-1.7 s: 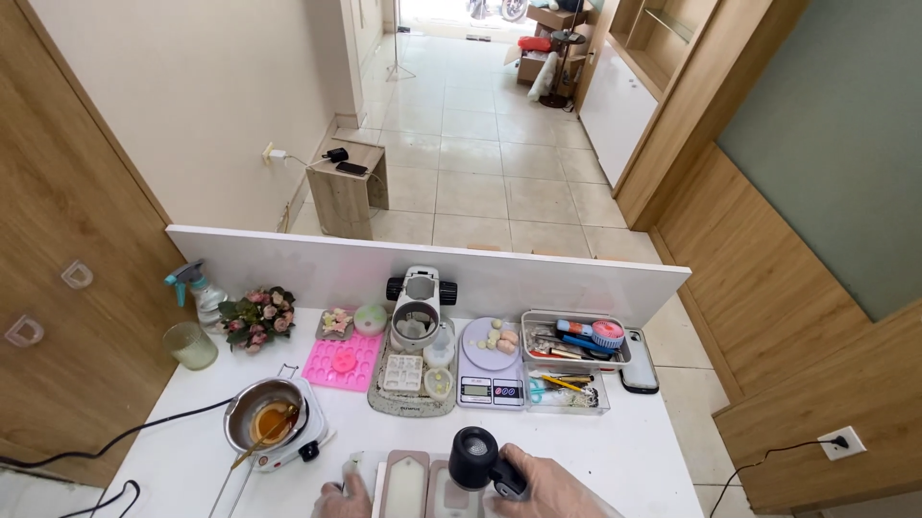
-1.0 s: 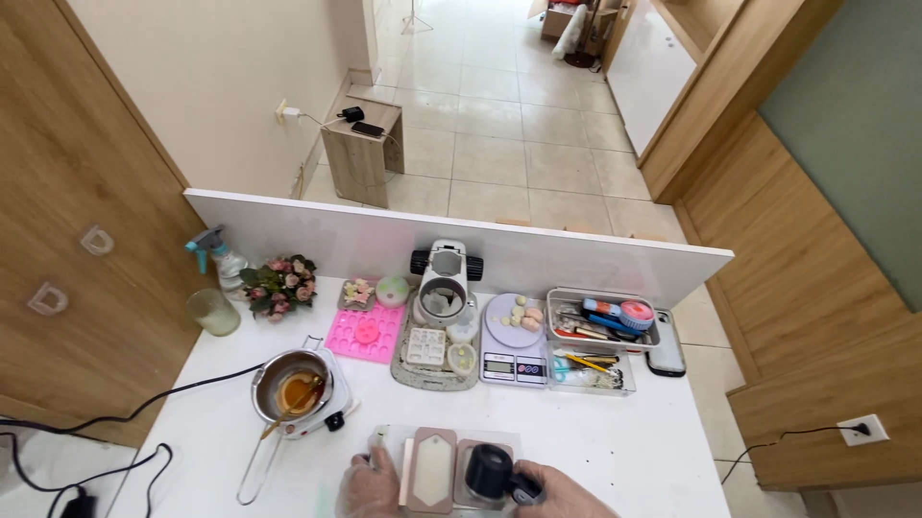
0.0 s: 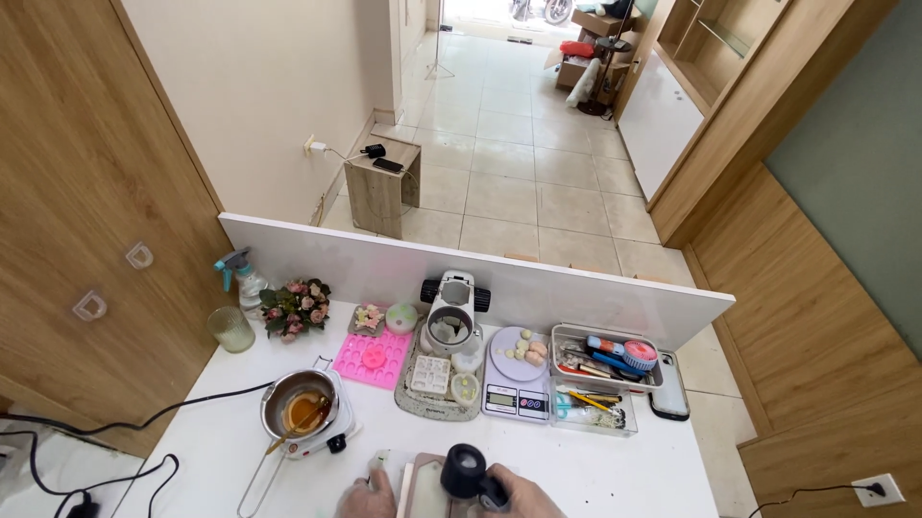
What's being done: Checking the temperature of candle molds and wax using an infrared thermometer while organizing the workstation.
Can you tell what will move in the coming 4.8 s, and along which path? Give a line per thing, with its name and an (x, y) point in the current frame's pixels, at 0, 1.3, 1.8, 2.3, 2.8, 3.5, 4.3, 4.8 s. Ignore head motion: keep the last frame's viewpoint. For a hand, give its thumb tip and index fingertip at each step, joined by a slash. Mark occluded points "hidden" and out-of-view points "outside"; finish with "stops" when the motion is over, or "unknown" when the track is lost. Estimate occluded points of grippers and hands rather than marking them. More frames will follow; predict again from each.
black handheld thermometer device: (471, 476) (510, 486) (540, 472) (539, 492) (535, 499) (547, 501) stops
left hand: (376, 467)/(366, 485) (377, 448)/(375, 479) stops
right hand: (482, 508)/(486, 476) outside/(511, 491) (516, 488)/(529, 469) (516, 507)/(526, 494) outside/(521, 505) (520, 511)/(526, 492) (519, 512)/(520, 477) (519, 510)/(520, 475)

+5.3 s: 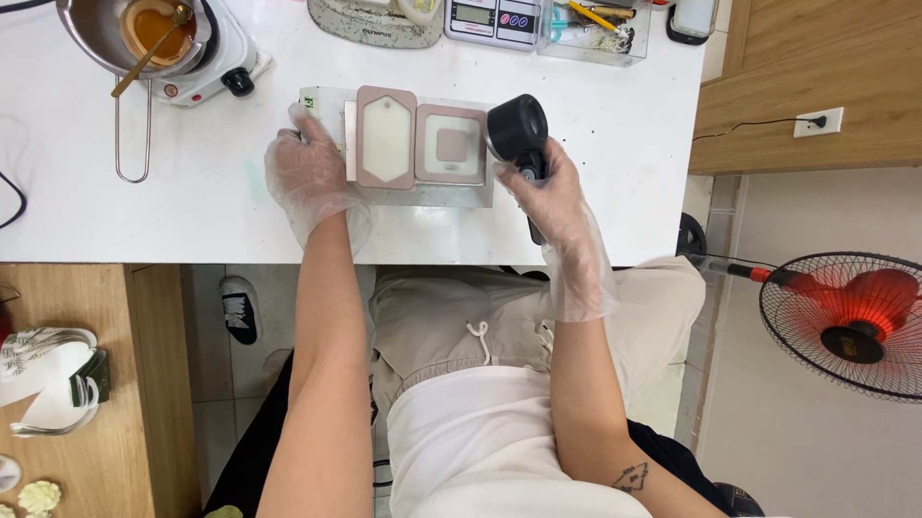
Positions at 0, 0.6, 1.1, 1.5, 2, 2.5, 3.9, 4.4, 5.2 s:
black handheld thermometer device: (524, 152) (545, 146) (571, 138) (578, 144) (611, 139) (624, 128) (564, 127) (587, 132) (600, 148)
left hand: (301, 110)/(310, 146) (296, 104)/(310, 145) (275, 120)/(271, 127) (413, 195)/(392, 163) (423, 235)/(445, 179) (458, 227)/(403, 161) (447, 201)/(439, 195) (450, 204)/(434, 191) (451, 195)/(437, 184)
right hand: (498, 168)/(512, 147) (519, 155)/(526, 152) (542, 147)/(546, 145) (548, 151)/(555, 148) (574, 144)/(586, 141) (590, 131)/(601, 134) (530, 141)/(543, 135) (553, 142)/(563, 132) (566, 154)/(576, 155)

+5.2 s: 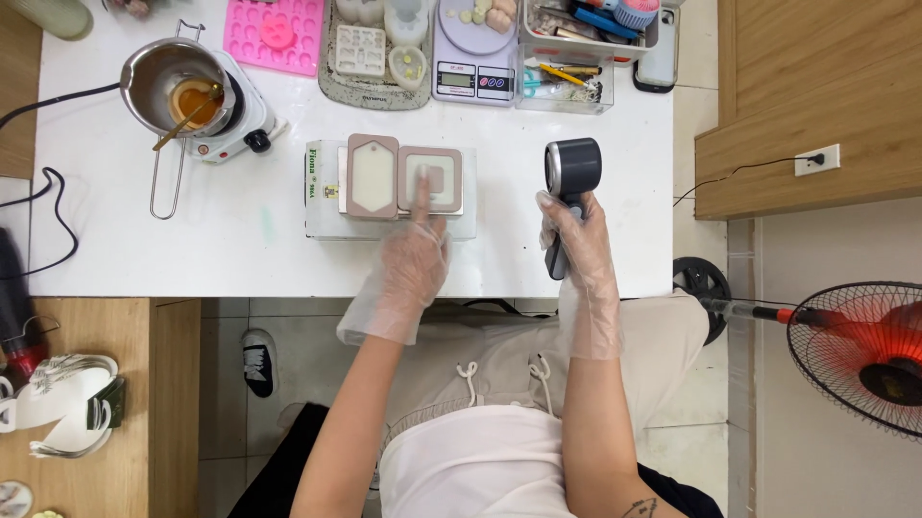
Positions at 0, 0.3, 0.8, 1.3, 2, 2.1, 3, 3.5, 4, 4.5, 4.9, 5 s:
black handheld thermometer device: (571, 194) (583, 199) (564, 199) (575, 198) (549, 205) (554, 204) (538, 211) (541, 209) (532, 200) (524, 177) (522, 167) (518, 165)
left hand: (444, 239)/(431, 230) (494, 282)/(485, 282) (471, 246)/(460, 188) (474, 206)/(449, 146) (480, 209)/(456, 148) (487, 219)/(464, 157) (490, 220)/(459, 153) (478, 213)/(456, 151) (434, 219)/(456, 154) (430, 221)/(459, 154) stops
right hand: (540, 199)/(551, 200) (554, 201)/(564, 202) (540, 201)/(549, 202) (551, 197)/(559, 201) (522, 206)/(534, 210) (527, 205)/(536, 209) (515, 213)/(530, 226) (517, 211)/(534, 224) (501, 205)/(515, 205) (494, 187)/(509, 175) (494, 176)/(509, 166) (491, 174)/(506, 161)

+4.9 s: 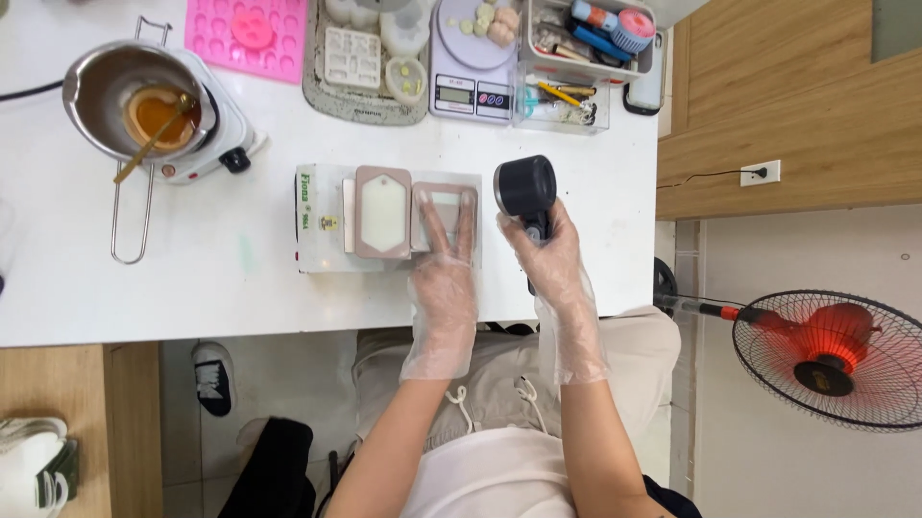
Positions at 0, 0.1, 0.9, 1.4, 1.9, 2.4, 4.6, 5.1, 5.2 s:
black handheld thermometer device: (530, 210) (527, 208) (543, 207) (541, 205) (524, 212) (529, 214) (545, 191) (528, 195) (527, 194)
left hand: (430, 263)/(462, 194) (433, 268)/(461, 197) (461, 274)/(456, 211) (444, 275)/(440, 223) (413, 279)/(436, 221) (417, 274)/(427, 220) unknown
right hand: (503, 220)/(516, 208) (501, 218)/(513, 203) (521, 223)/(527, 201) (519, 226)/(525, 204) (505, 233)/(508, 207) (513, 235)/(512, 212) (535, 232)/(523, 205) (512, 219)/(513, 192) (511, 222)/(511, 195)

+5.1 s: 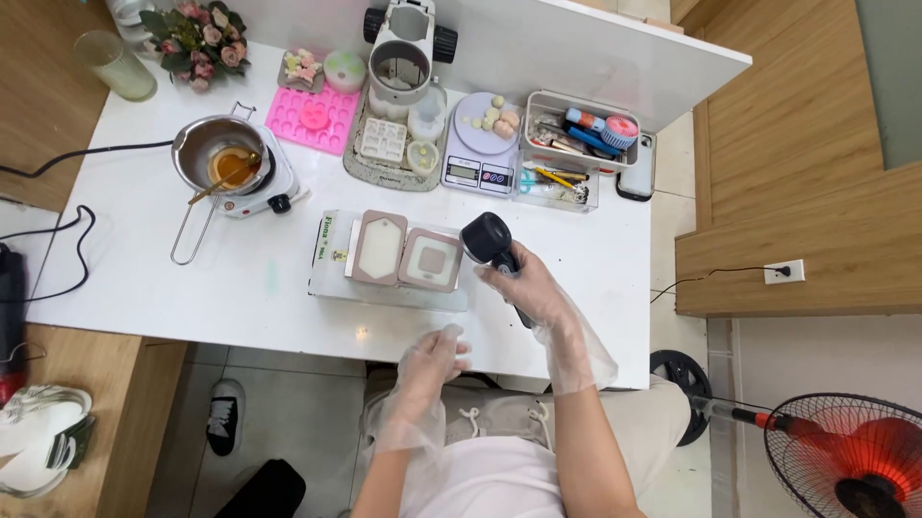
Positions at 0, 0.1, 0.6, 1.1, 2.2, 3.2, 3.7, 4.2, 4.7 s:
black handheld thermometer device: (497, 253) (495, 252) (508, 260) (500, 263) (490, 226) (495, 239) (489, 232) (480, 230) (493, 236)
square pink candle mold: (431, 260) (431, 260) (431, 260) (431, 260) (427, 247) stops
left hand: (451, 328)/(460, 338) (447, 314)/(453, 320) (427, 282)/(433, 290) (422, 285)/(397, 254) (453, 293)/(451, 293) (400, 259)/(424, 266) (393, 257)/(420, 267) (393, 254)/(420, 268) (398, 260)/(414, 271)
right hand: (477, 271)/(486, 250) (476, 274)/(484, 252) (488, 278)/(501, 260) (480, 272)/(470, 264) (474, 241)/(473, 236) (479, 246)/(467, 243) (476, 238)/(469, 236) (463, 238)/(466, 245) (479, 243)/(460, 245)

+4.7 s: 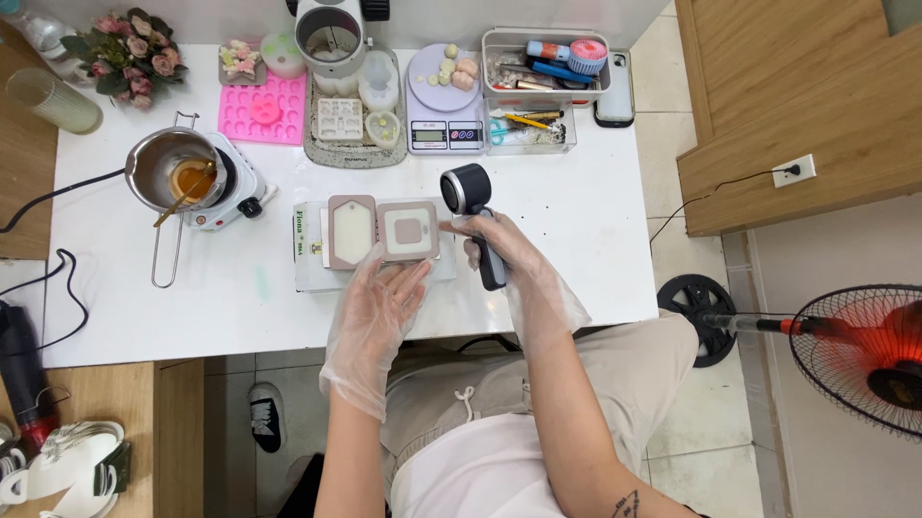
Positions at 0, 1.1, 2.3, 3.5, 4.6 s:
black handheld thermometer device: (475, 211) (477, 233) (458, 196) (457, 193) (539, 238)
left hand: (380, 256)/(403, 261) (411, 285)/(375, 243) (399, 270)/(366, 244) (404, 272)/(367, 246) (372, 280)/(323, 239)
right hand: (461, 222)/(444, 227) (466, 229)/(457, 234) (442, 196)/(437, 200) (441, 192)/(432, 197) (518, 236)/(518, 231)

